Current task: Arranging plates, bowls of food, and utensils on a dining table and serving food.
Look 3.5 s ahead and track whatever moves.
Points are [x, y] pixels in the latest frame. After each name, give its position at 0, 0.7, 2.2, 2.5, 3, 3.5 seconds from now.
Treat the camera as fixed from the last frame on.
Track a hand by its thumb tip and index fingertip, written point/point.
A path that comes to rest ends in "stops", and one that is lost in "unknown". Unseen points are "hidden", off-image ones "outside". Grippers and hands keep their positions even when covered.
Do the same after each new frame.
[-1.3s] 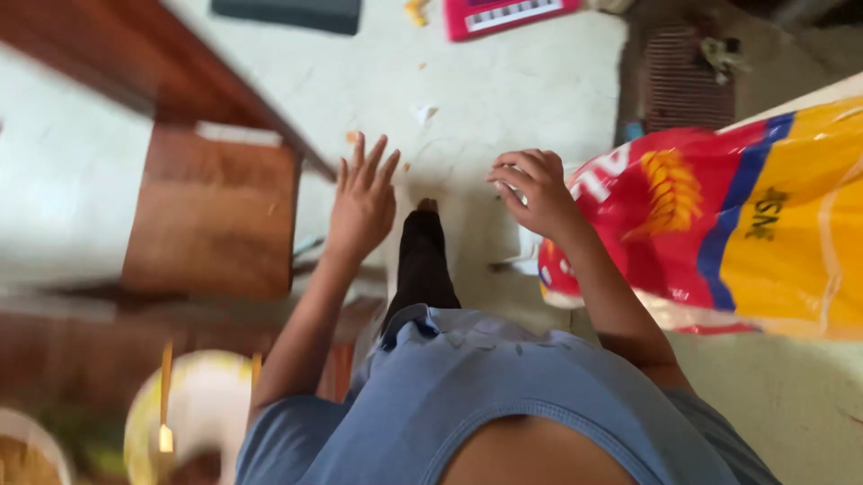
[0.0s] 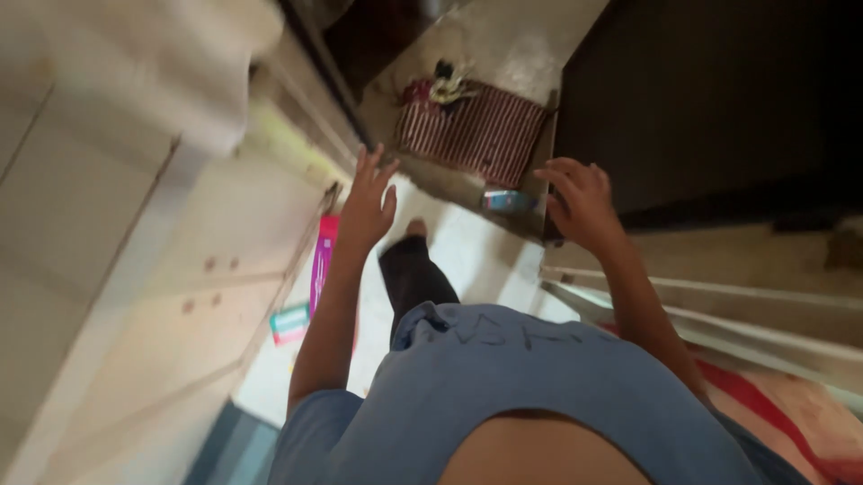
left hand: [393, 186]/[401, 161] outside outside outside outside outside
right hand: [547, 194]/[536, 170] outside outside outside outside outside

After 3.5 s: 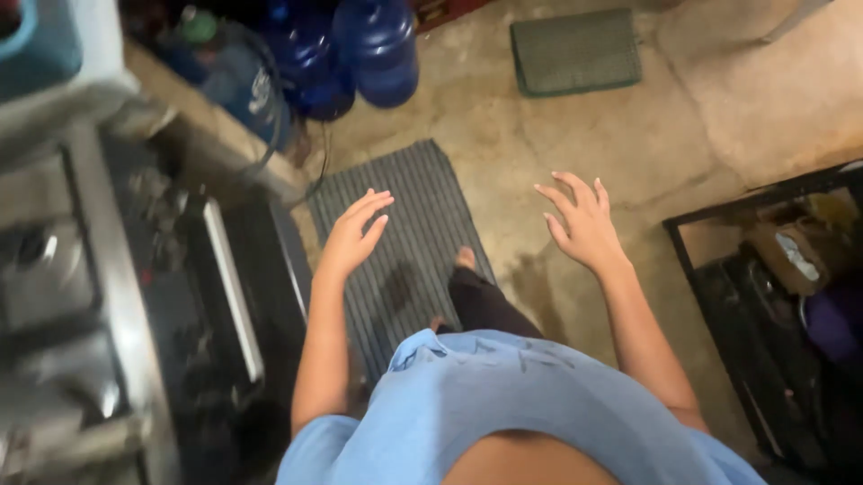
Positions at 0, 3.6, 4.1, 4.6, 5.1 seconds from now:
left hand: [383, 218]/[393, 201] outside [440, 64]/[423, 66] [454, 197]/[438, 215] [550, 409]/[581, 468]
right hand: [547, 218]/[538, 189] outside unknown

